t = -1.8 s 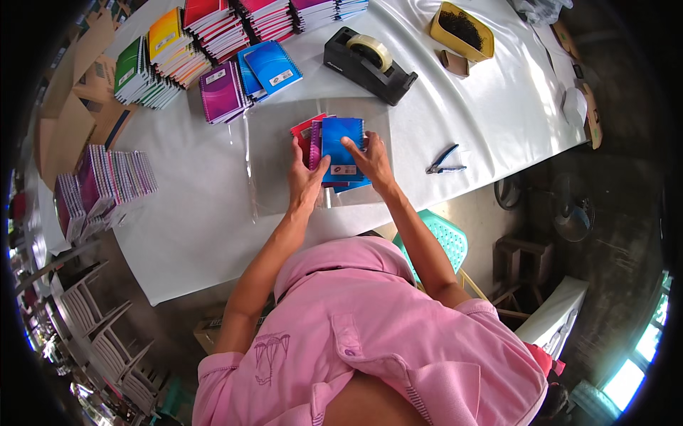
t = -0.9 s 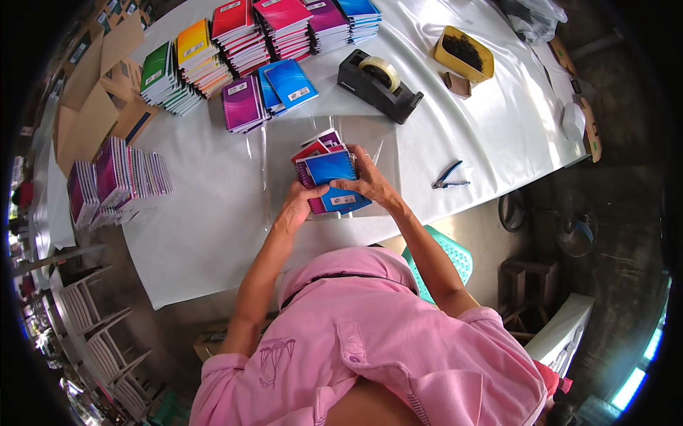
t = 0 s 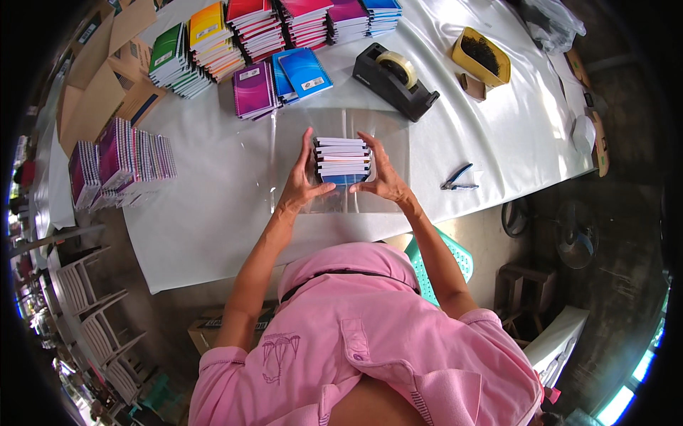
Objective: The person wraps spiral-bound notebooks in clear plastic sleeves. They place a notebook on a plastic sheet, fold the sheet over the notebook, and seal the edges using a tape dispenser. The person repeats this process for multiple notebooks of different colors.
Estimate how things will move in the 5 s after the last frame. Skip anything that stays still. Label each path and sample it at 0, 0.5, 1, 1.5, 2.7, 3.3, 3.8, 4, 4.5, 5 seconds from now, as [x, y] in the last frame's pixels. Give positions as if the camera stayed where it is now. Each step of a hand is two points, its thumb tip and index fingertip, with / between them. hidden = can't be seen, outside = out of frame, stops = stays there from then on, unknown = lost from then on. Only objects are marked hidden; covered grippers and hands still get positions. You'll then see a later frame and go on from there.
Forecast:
stack of spiral notebooks: [343, 161] [343, 168] [345, 166] [343, 166] [343, 170] [345, 170] [349, 171] [348, 173] [359, 154] [356, 140]
left hand: [338, 187]/[307, 127] [333, 185]/[316, 146] [334, 185]/[320, 144] [333, 182]/[318, 147] [331, 187]/[322, 157] [339, 184]/[317, 147] [335, 187]/[321, 152] [334, 184]/[319, 153] [326, 166]/[313, 139] [340, 207]/[348, 182]
right hand: [348, 191]/[360, 138] [347, 195]/[359, 147] [358, 197]/[364, 148] [346, 188]/[359, 142] [354, 193]/[366, 168] [347, 195]/[356, 152] [349, 192]/[357, 153] [348, 191]/[355, 153] [361, 170]/[366, 139] [362, 145]/[364, 142]

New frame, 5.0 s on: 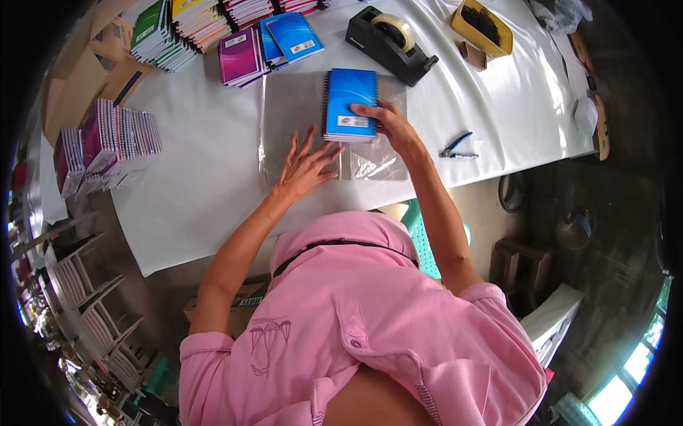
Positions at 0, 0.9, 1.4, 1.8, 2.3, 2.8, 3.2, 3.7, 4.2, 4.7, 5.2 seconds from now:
stack of spiral notebooks: [351, 104] [358, 114] [340, 120] [338, 122] [342, 121] [344, 128] [338, 122] [339, 120] [341, 122] [338, 121] [334, 121]
left hand: [333, 175]/[342, 148] [324, 171]/[309, 126] [323, 171]/[308, 130] [324, 139]/[310, 123] [328, 140]/[314, 127] [357, 104]/[374, 94] [344, 119]/[306, 98] [335, 121]/[309, 100] [294, 139]/[276, 119] [292, 170]/[276, 142] [288, 104]/[306, 93]
right hand: [357, 108]/[359, 107] [361, 120]/[372, 113] [342, 127]/[352, 123] [348, 124]/[364, 113] [372, 137]/[381, 119] [374, 139]/[374, 127] [351, 169]/[345, 159] [347, 169]/[337, 143] [354, 143]/[344, 134] [338, 138]/[337, 135] [329, 146]/[333, 146]

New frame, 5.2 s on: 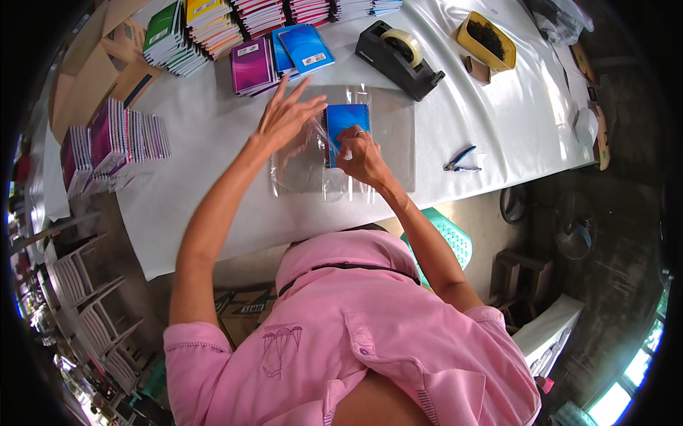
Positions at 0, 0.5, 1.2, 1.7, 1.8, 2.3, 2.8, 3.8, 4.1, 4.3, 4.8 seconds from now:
clear plastic wrapping sheet: [340, 141] [353, 138] [356, 145] [353, 145] [352, 145] [346, 147] [348, 144] [352, 146] stops
left hand: [305, 114]/[323, 105] [342, 123]/[358, 126] [357, 125]/[372, 126] [359, 121]/[394, 105] [364, 116]/[401, 103] [355, 121]/[405, 110] [352, 124]/[407, 102] [354, 124]/[397, 83] [354, 122]/[398, 85] [356, 127]/[401, 87] [355, 109]/[352, 64]
right hand: [342, 158]/[346, 157] [351, 163]/[351, 156] [370, 164]/[359, 152] [369, 162]/[358, 151] [369, 162]/[357, 151] [403, 138]/[396, 130] [447, 83]/[447, 76] [379, 121]/[386, 124] [355, 126]/[366, 129] [365, 134]/[376, 135] [368, 138]/[392, 138]

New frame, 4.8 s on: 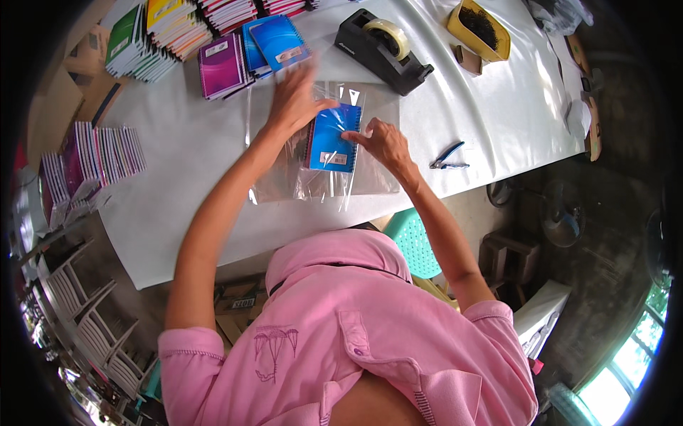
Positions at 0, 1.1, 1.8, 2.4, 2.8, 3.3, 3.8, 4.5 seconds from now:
stack of spiral notebooks: [333, 137] [339, 139] [349, 135] [348, 139] [343, 136] [342, 136] [343, 133] [344, 143]
clear plastic wrapping sheet: [333, 143] [339, 141] [349, 137] [348, 140] [343, 136] [342, 136] [343, 134] [343, 145]
left hand: [329, 107]/[323, 59] [304, 164]/[321, 145] [314, 156]/[326, 142] [306, 142]/[332, 131] [319, 165]/[330, 140] [327, 156]/[334, 131] [337, 136]/[341, 111] [318, 159]/[344, 130]
right hand: [344, 138]/[370, 133] [381, 145]/[366, 137] [391, 131]/[391, 134] [393, 137]/[388, 125] [357, 167]/[357, 131] [348, 166]/[350, 135] [350, 136]/[353, 125] [366, 137]/[352, 130]

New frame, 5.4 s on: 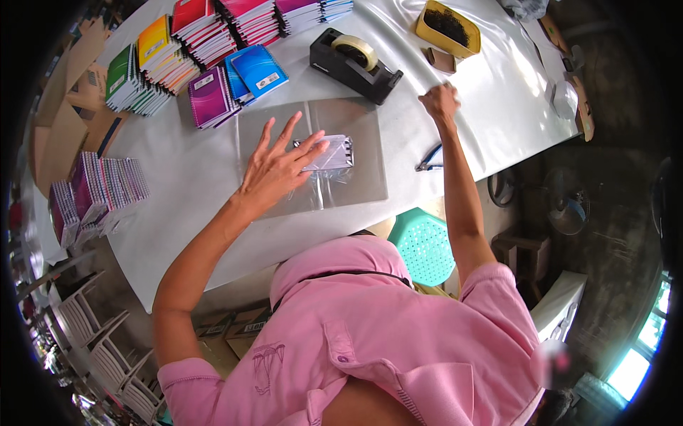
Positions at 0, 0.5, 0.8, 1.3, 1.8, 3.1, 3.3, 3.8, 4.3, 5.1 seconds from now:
clear plastic wrapping sheet: [326, 155] [329, 159] [328, 156] [335, 144] [332, 145] [332, 147] [331, 147] [333, 145] stops
left hand: [303, 173]/[328, 143] [311, 175]/[328, 146] [329, 164]/[337, 126] [309, 166]/[290, 110] [313, 124]/[304, 99] [326, 161]/[332, 136] [296, 171]/[296, 133] [309, 169]/[320, 145] [312, 168]/[323, 144] [323, 142]/[336, 126]
right hand: [416, 101]/[423, 97] [329, 172]/[330, 186] [324, 171]/[332, 179] [345, 164]/[346, 134] [368, 156]/[352, 147] [338, 173]/[346, 151] [339, 189]/[352, 155] [339, 179]/[348, 149] [339, 171]/[343, 151] [342, 143]/[344, 133]

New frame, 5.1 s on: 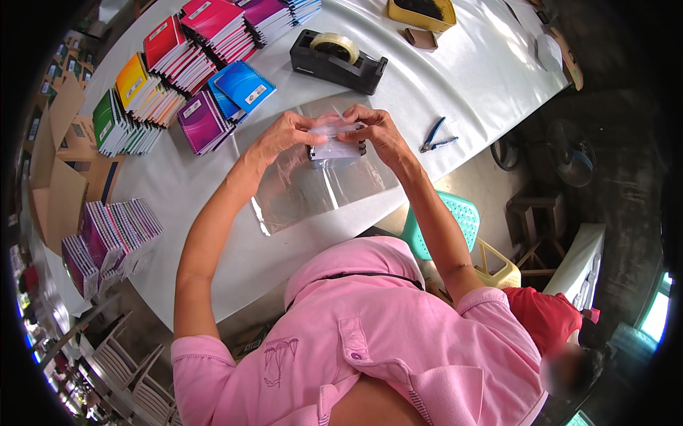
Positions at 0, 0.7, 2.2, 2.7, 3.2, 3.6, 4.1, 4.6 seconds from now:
stack of spiral notebooks: [336, 144] [335, 148] [340, 151] [266, 185] [83, 241] stops
clear plastic wrapping sheet: [336, 142] [335, 148] [340, 151] [266, 185] [83, 241] stops
left hand: [324, 143]/[333, 124] [314, 170]/[336, 138] [334, 151]/[345, 134] [163, 216]/[135, 205] [72, 275]/[78, 261] [70, 288]/[66, 280] [129, 184]/[104, 170] [266, 42]/[279, 42]
right hand: [343, 140]/[343, 129] [372, 60]/[373, 56] [343, 169]/[348, 179] [276, 173]/[288, 152] [87, 230]/[85, 209] [121, 189]/[114, 172] [280, 19]/[272, 16] [293, 12]/[276, 10]

